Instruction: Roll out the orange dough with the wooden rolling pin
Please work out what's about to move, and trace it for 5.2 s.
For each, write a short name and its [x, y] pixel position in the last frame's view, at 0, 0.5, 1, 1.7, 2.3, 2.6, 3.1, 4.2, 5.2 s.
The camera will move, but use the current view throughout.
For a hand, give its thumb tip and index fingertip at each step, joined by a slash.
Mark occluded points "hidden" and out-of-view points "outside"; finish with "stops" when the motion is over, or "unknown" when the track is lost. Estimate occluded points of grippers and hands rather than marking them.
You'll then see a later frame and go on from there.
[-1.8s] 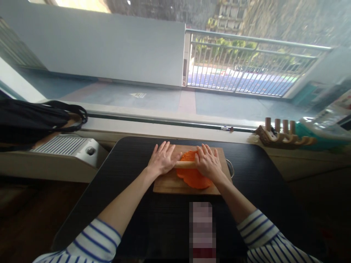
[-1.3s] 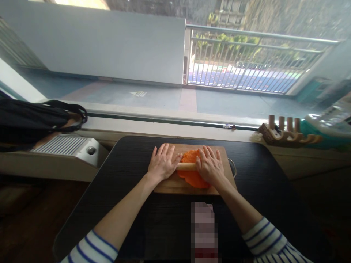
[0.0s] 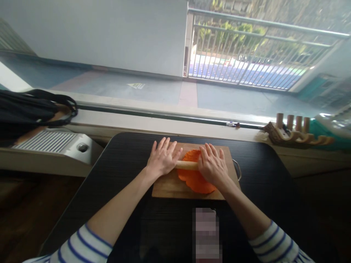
wooden rolling pin: [188, 165] [188, 157] [188, 161] [188, 155] [190, 153] [190, 150] stops
left hand: [181, 151]/[175, 142] [180, 139]/[173, 134] [181, 146]/[174, 138] [180, 136]/[177, 135] [179, 144]/[177, 138] [182, 138]/[177, 133] [183, 134]/[178, 130] [183, 134]/[178, 133] [183, 138]/[179, 134]
right hand: [202, 156]/[201, 146] [202, 143]/[202, 134] [201, 150]/[201, 140] [203, 142]/[202, 135] [205, 144]/[203, 137] [204, 139]/[202, 132] [203, 135]/[201, 132] [203, 135]/[201, 134] [201, 138]/[201, 134]

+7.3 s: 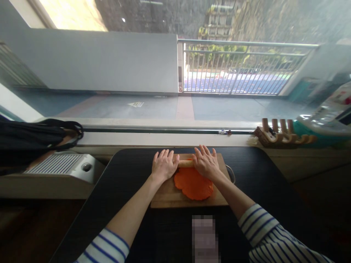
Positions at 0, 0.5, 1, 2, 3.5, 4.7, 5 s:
wooden rolling pin: [186, 164] [185, 173] [187, 178] [198, 174] [194, 160] [198, 175] [199, 181]
left hand: [178, 156]/[173, 152] [178, 176]/[172, 164] [176, 183]/[178, 176] [194, 178]/[188, 166] [188, 145]/[181, 142] [192, 175]/[184, 162] [192, 184]/[184, 168]
right hand: [194, 156]/[195, 148] [195, 175]/[195, 163] [201, 182]/[196, 175] [208, 169]/[206, 163] [205, 146]/[204, 143] [209, 173]/[209, 163] [211, 184]/[210, 170]

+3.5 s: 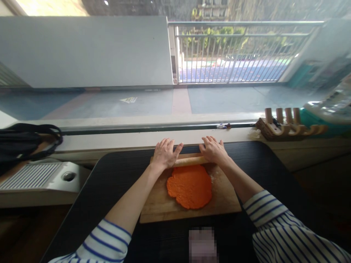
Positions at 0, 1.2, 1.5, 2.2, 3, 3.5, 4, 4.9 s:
wooden rolling pin: [190, 161] [195, 179] [196, 186] [196, 191] [193, 168] [193, 171] [194, 183] [190, 202]
left hand: [182, 145]/[175, 141] [188, 181]/[178, 164] [188, 191]/[178, 172] [190, 204]/[179, 178] [188, 160]/[177, 148] [188, 165]/[178, 152] [190, 188]/[177, 167] [176, 214]/[178, 202]
right hand: [201, 144]/[201, 140] [207, 177]/[206, 163] [210, 189]/[208, 173] [212, 199]/[210, 179] [202, 158]/[203, 150] [203, 162]/[203, 155] [208, 185]/[206, 170] [211, 203]/[204, 197]

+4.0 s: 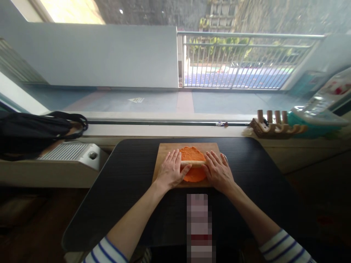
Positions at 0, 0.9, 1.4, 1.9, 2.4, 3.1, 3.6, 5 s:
wooden rolling pin: [194, 164] [190, 175] [183, 174] [181, 166] [182, 172] [180, 162] [180, 158] [183, 155]
left hand: [190, 166]/[180, 152] [179, 183]/[180, 174] [177, 184]/[171, 168] [173, 163]/[166, 154] [176, 178]/[167, 162] [171, 152]/[164, 145] [170, 143]/[163, 138] [176, 152]/[173, 145]
right hand: [204, 165]/[203, 155] [206, 176]/[201, 172] [195, 175]/[192, 162] [188, 158]/[189, 149] [193, 171]/[193, 157] [190, 151]/[189, 145] [190, 145]/[189, 139] [190, 145]/[188, 139]

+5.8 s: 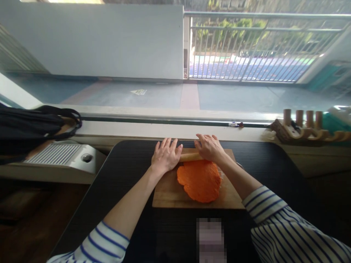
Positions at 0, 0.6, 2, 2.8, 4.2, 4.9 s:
wooden rolling pin: [190, 156] [189, 153] [195, 164] [194, 161] [191, 154] [195, 167]
left hand: [181, 147]/[177, 140] [181, 139]/[177, 137] [190, 168]/[186, 153] [188, 154]/[183, 145] [187, 143]/[183, 139] [191, 168]/[185, 153]
right hand: [196, 141]/[196, 137] [196, 135]/[197, 138] [203, 148]/[201, 143] [203, 142]/[202, 143] [199, 140]/[198, 138] [204, 163]/[203, 151]

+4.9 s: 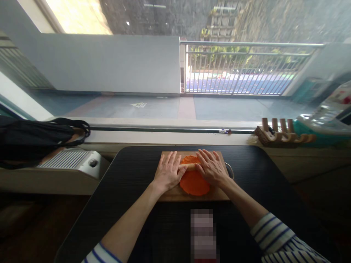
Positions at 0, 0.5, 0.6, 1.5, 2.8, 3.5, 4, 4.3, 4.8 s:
wooden rolling pin: [190, 167] [188, 160] [188, 159] [190, 163] [193, 179] [201, 156] [201, 155] [203, 154] [203, 157]
left hand: [186, 167]/[181, 156] [184, 153]/[179, 147] [184, 151]/[179, 145] [185, 158]/[180, 151] [180, 184]/[186, 177] [175, 170]/[170, 168] [179, 170]/[173, 166] [177, 169]/[174, 162] [175, 163]/[174, 157]
right hand: [197, 163]/[196, 153] [193, 152]/[194, 146] [192, 150]/[194, 145] [194, 156]/[195, 148] [205, 182]/[199, 172] [210, 166]/[209, 166] [208, 164]/[208, 166] [208, 164]/[208, 165] [211, 168]/[211, 167]

